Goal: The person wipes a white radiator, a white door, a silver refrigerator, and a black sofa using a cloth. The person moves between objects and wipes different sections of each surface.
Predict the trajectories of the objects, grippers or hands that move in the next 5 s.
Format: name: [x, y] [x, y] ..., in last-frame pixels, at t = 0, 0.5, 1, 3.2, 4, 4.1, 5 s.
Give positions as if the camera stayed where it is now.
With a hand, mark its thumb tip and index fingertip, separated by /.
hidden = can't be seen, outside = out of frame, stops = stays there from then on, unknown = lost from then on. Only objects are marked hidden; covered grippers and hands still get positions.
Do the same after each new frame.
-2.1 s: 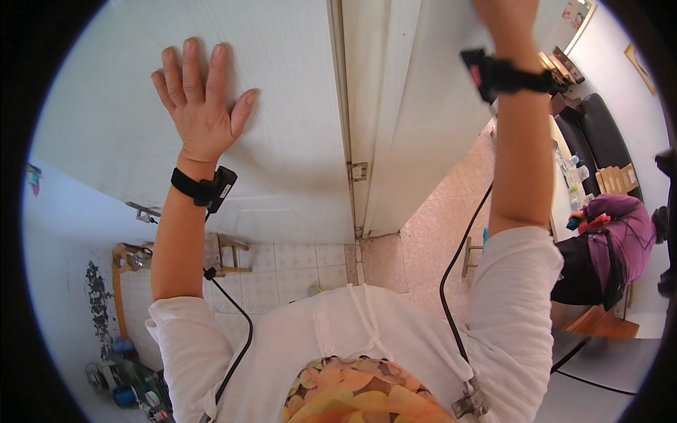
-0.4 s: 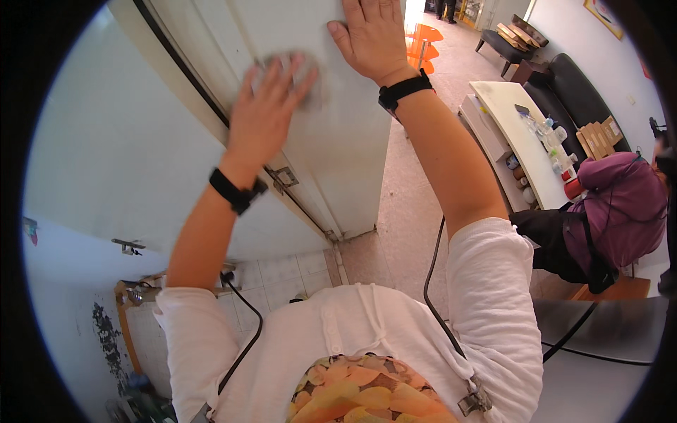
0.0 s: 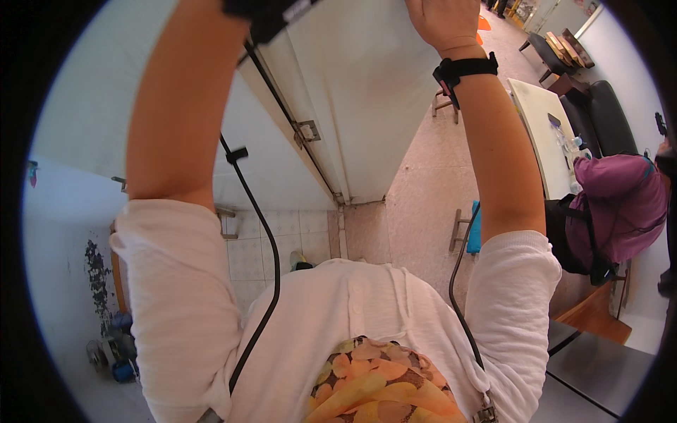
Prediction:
grey cleaning cloth: [339, 59] [340, 91] [358, 76] [384, 60] outside hidden outside

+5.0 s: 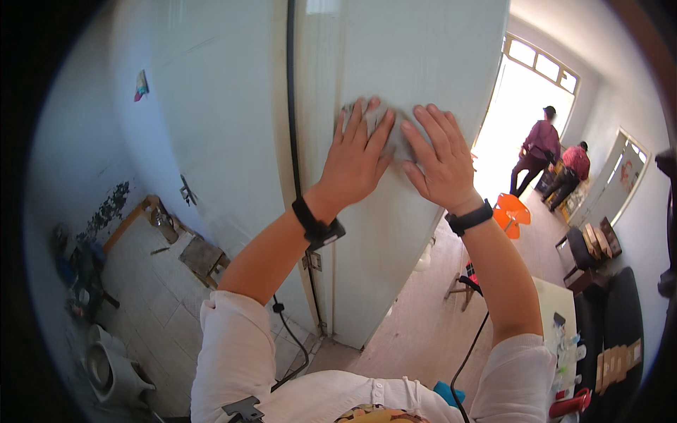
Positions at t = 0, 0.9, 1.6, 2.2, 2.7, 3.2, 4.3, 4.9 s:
grey cleaning cloth: [387, 131] [474, 137] [455, 146] hidden hidden [394, 279] [335, 349] outside
left hand: [386, 154]/[390, 112] [468, 172]/[487, 140] [448, 177]/[446, 121] [437, 205]/[430, 159] [433, 249]/[420, 209] [397, 315]/[376, 292] [342, 371]/[320, 368] outside
right hand: [402, 159]/[403, 121] [465, 190]/[483, 150] [446, 172]/[476, 124] unknown

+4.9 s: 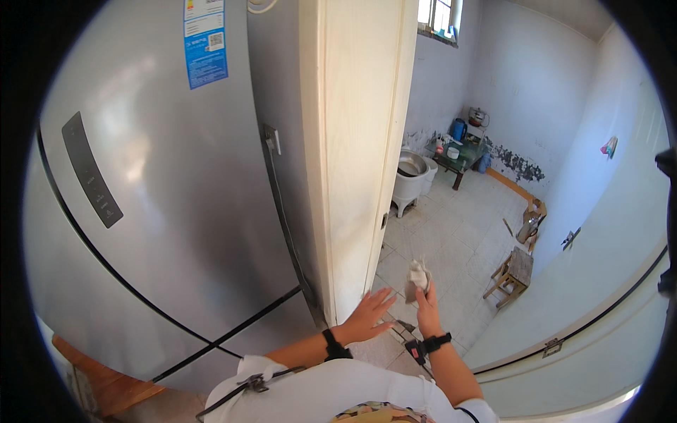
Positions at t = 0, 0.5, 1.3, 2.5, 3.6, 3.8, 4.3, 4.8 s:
grey cleaning cloth: [417, 281] [340, 168] hidden [335, 70] [338, 143] [330, 119] [279, 138] [226, 163]
left hand: [391, 325]/[394, 297] [320, 322]/[314, 304] [322, 331]/[312, 324] [262, 291]/[263, 280] [321, 163]/[342, 146] [323, 149]/[337, 133] [345, 288]/[347, 281] [294, 288]/[296, 271]
right hand: [418, 286]/[423, 271] [331, 184]/[350, 158] outside [340, 83]/[344, 64] [377, 244]/[363, 246] [386, 256]/[377, 258] [345, 285]/[332, 271] [307, 278]/[288, 268]

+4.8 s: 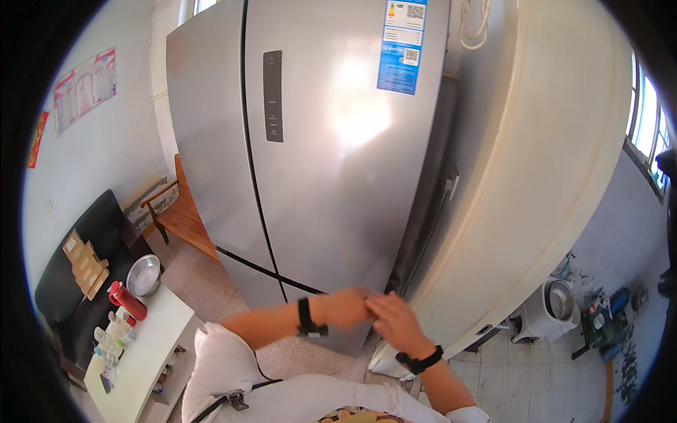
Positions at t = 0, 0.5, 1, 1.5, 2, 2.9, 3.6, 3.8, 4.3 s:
grey cleaning cloth: [393, 176] [337, 165] [337, 144] [336, 121] [330, 121] [320, 122] [379, 189] [406, 131] [356, 271]
left hand: [362, 318]/[378, 309] [325, 196]/[346, 184] [343, 8]/outside [319, 132]/[345, 124] outside [312, 153]/[330, 131] [362, 199]/[387, 194] [388, 170]/[413, 157] [341, 274]/[363, 275]
right hand: [372, 323]/[368, 302] [389, 151]/[402, 121] [382, 141]/[400, 111] [383, 143]/[400, 111] unknown

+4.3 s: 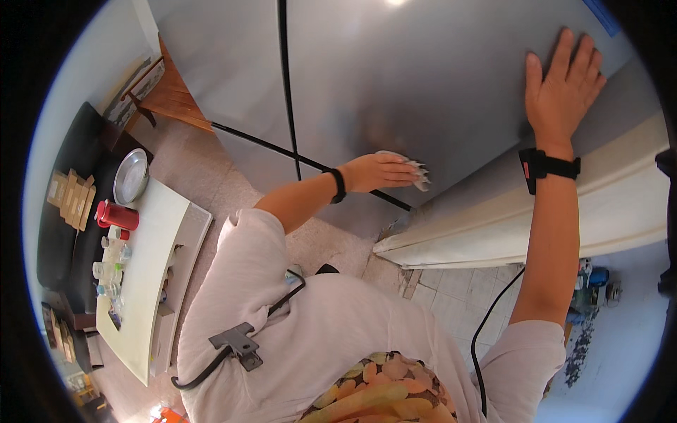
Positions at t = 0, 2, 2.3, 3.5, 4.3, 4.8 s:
grey cleaning cloth: [408, 171] [410, 189] [373, 101] [247, 75] hidden [178, 77]
left hand: [388, 171]/[417, 180] [415, 185]/[396, 177] [398, 132]/[387, 100] [274, 88]/[253, 74] unknown

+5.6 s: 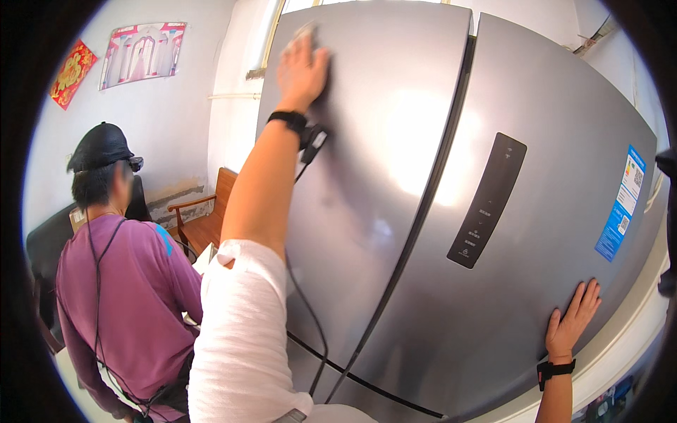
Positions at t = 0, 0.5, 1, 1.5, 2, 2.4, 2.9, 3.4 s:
grey cleaning cloth: [303, 40] [405, 73] [278, 47] [323, 241] [368, 262] [267, 281] [383, 271] [273, 303]
left hand: [323, 53]/[306, 35] [409, 114]/[407, 73] [304, 52]/[290, 35] [355, 268]/[329, 232] [384, 298]/[375, 264] [275, 277]/[265, 274] [396, 308]/[391, 276] [280, 296]/[269, 291]

